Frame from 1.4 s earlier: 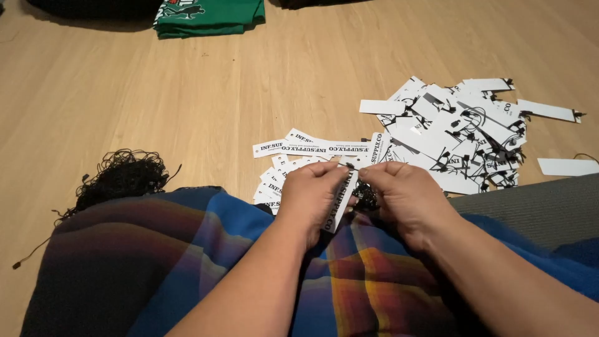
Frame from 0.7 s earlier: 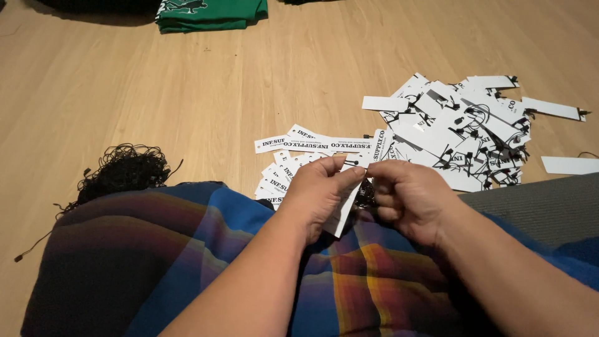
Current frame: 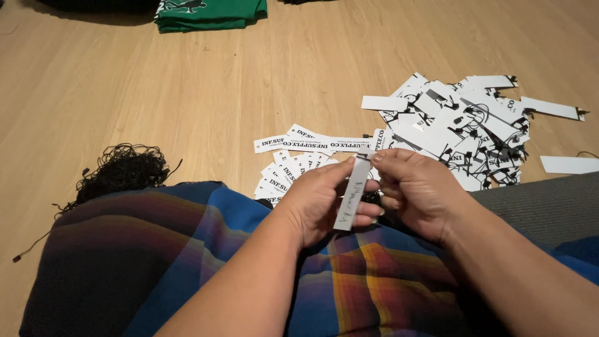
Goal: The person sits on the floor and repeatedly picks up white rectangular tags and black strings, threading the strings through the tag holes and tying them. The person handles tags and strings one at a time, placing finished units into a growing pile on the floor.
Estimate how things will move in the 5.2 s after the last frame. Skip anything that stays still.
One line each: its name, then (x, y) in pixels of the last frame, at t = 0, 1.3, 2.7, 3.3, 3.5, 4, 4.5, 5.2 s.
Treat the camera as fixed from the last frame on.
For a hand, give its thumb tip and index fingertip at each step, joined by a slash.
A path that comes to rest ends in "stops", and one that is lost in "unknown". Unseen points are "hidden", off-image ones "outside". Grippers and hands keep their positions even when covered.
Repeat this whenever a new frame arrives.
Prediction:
white rectangular tag: (352, 193) (339, 186) (354, 192) (353, 197) (353, 198) (352, 201) (337, 211) (336, 202)
black tag string: (367, 158) (354, 172) (361, 169) (360, 168) (358, 174) (360, 172) (358, 174) (363, 166)
left hand: (357, 157)/(368, 170) (344, 172)/(347, 173) (365, 180)/(361, 184) (364, 180)/(353, 188) (353, 181)/(349, 185) (360, 176)/(359, 185) (366, 172)/(355, 179) (353, 164)/(348, 161)
right hand: (369, 158)/(372, 161) (361, 177)/(363, 185) (377, 174)/(372, 178) (372, 182)/(365, 187) (368, 180)/(361, 184) (368, 182)/(367, 187) (366, 180)/(367, 186) (382, 180)/(383, 188)

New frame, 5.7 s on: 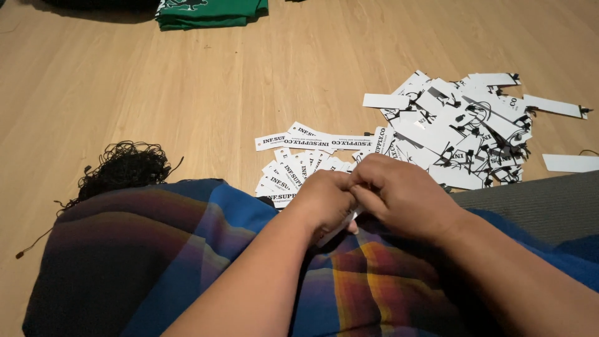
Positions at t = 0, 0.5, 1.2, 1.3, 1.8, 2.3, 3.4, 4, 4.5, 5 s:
white rectangular tag: (338, 228) (355, 194) (343, 182) (346, 182) (439, 132) stops
black tag string: (363, 170) (363, 176) (329, 148) (331, 147) (437, 108) (437, 108) hidden hidden hidden hidden
black tag string: hidden hidden hidden hidden hidden hidden (361, 151) (356, 169) (381, 151) (358, 174)
left hand: (359, 199)/(367, 194) (372, 206)/(362, 193) (324, 154)/(325, 151) (329, 152)/(330, 152) (320, 191)/(315, 178) (310, 198)/(314, 197) (319, 175)/(314, 157) (336, 185)/(340, 181) (304, 200)/(309, 197) (299, 192)/(300, 194)
right hand: (356, 187)/(358, 189) (374, 188)/(372, 194) (345, 192)/(347, 204) (343, 199)/(344, 209) (440, 144)/(477, 129) (355, 199)/(355, 197) (378, 143)/(367, 158) (376, 157)/(372, 171) (385, 134)/(392, 145) (364, 180)/(354, 171)

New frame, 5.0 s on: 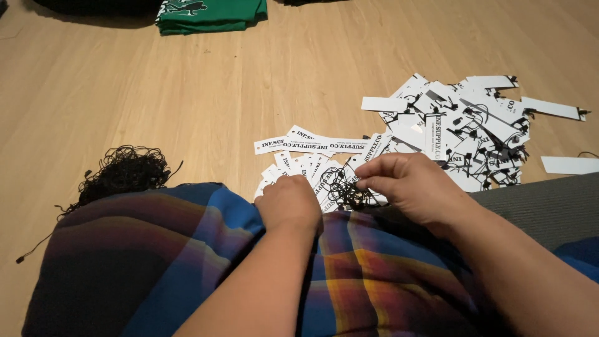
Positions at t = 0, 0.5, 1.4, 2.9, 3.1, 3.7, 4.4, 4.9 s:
white rectangular tag: hidden hidden (345, 170) (357, 179) (359, 185) (354, 184) (329, 196) (330, 196)
black tag string: (357, 178) (362, 184) (363, 178) (363, 179) (363, 187) (366, 178) (341, 168) (340, 167)
left hand: (297, 196)/(299, 197) (294, 165)/(296, 172) (310, 158)/(286, 106) (346, 192)/(367, 173) (350, 194)/(371, 174) (347, 189)/(354, 177) (346, 170)/(343, 172) (346, 171)/(344, 168)
right hand: (362, 183)/(353, 174) (369, 190)/(363, 191) (362, 167)/(365, 173) (367, 183)/(370, 192) (364, 184)/(372, 185) (366, 170)/(366, 178) (430, 141)/(420, 137) (374, 164)/(376, 168)

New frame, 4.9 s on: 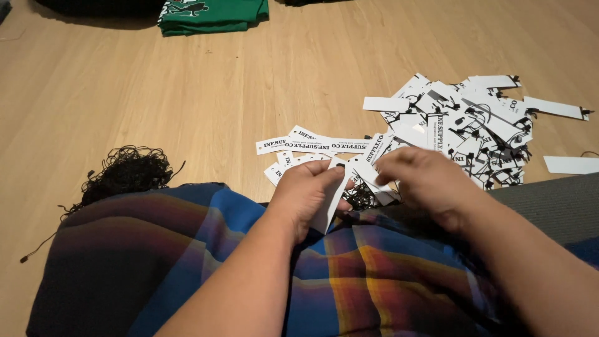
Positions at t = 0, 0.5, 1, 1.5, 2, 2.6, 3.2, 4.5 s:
white rectangular tag: (330, 196) (338, 180) (355, 161) (342, 198) (347, 190) (340, 189) (363, 195) (351, 194)
black tag string: (341, 167) (345, 172) (349, 187) (354, 173) (363, 164) (355, 159) (367, 162) (364, 164)
left hand: (346, 171)/(344, 168) (338, 171)/(345, 167) (347, 146)/(358, 159) (358, 163)/(355, 156) (357, 153)/(367, 165) (359, 163)/(342, 152) (365, 168)/(361, 159) (367, 169)/(361, 171)
right hand: (374, 164)/(377, 167) (353, 180)/(347, 178) (357, 183)/(345, 181) (351, 173)/(347, 176) (355, 160)/(357, 165) (360, 166)/(359, 170) (369, 162)/(370, 162) (363, 169)/(361, 167)

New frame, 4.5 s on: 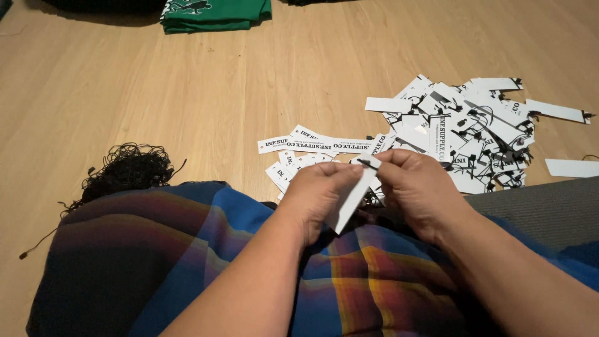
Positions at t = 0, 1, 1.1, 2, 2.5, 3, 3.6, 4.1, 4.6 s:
white rectangular tag: (354, 195) (343, 170) (344, 173) (355, 194) (339, 207) (335, 225) (333, 231) (346, 227) (333, 224)
black tag string: (368, 165) (348, 177) (350, 178) (361, 185) (358, 172) (356, 186) (360, 187) (362, 189) (346, 177)
left hand: (370, 170)/(364, 172) (333, 173)/(340, 175) (343, 189)/(351, 189) (373, 204)/(361, 194) (364, 178)/(353, 198) (359, 194)/(354, 207) (360, 184)/(357, 201) (357, 193)/(353, 196) (351, 187)/(345, 193)
right hand: (366, 170)/(365, 167) (362, 187)/(360, 188) (362, 191)/(358, 190) (365, 190)/(368, 189) (369, 177)/(369, 182) (366, 181)/(358, 179) (366, 184)/(371, 188) (371, 186)/(379, 195) (362, 191)/(363, 198)

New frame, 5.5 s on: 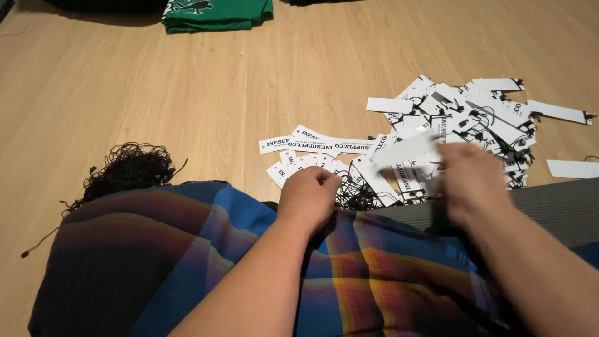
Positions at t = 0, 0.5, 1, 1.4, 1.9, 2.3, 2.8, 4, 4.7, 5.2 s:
white rectangular tag: (407, 152) (483, 126) stops
black tag string: (437, 141) (448, 117) hidden hidden hidden hidden hidden hidden hidden hidden
white rectangular tag: hidden hidden hidden hidden hidden hidden hidden (364, 179) (363, 208) (358, 176)
black tag string: hidden hidden (355, 190) (356, 177) (348, 173) (374, 175) (381, 166) (375, 166) (362, 193) (365, 179)
left hand: (333, 179)/(336, 186) (317, 200)/(315, 192) (353, 204)/(353, 182) (351, 179)/(354, 177) (330, 154)/(336, 160) (272, 162)/(281, 166) (336, 206)/(316, 193) (352, 165)/(359, 166) (362, 214)/(345, 214) (354, 183)/(362, 165)
right hand: (437, 145)/(435, 148) (361, 208)/(363, 187) (360, 196)/(368, 203) (368, 181)/(366, 162) (360, 192)/(355, 197) (382, 158)/(377, 166) (377, 150)/(380, 162) (377, 169)/(373, 167) (371, 192)/(368, 196) (369, 180)/(373, 186)

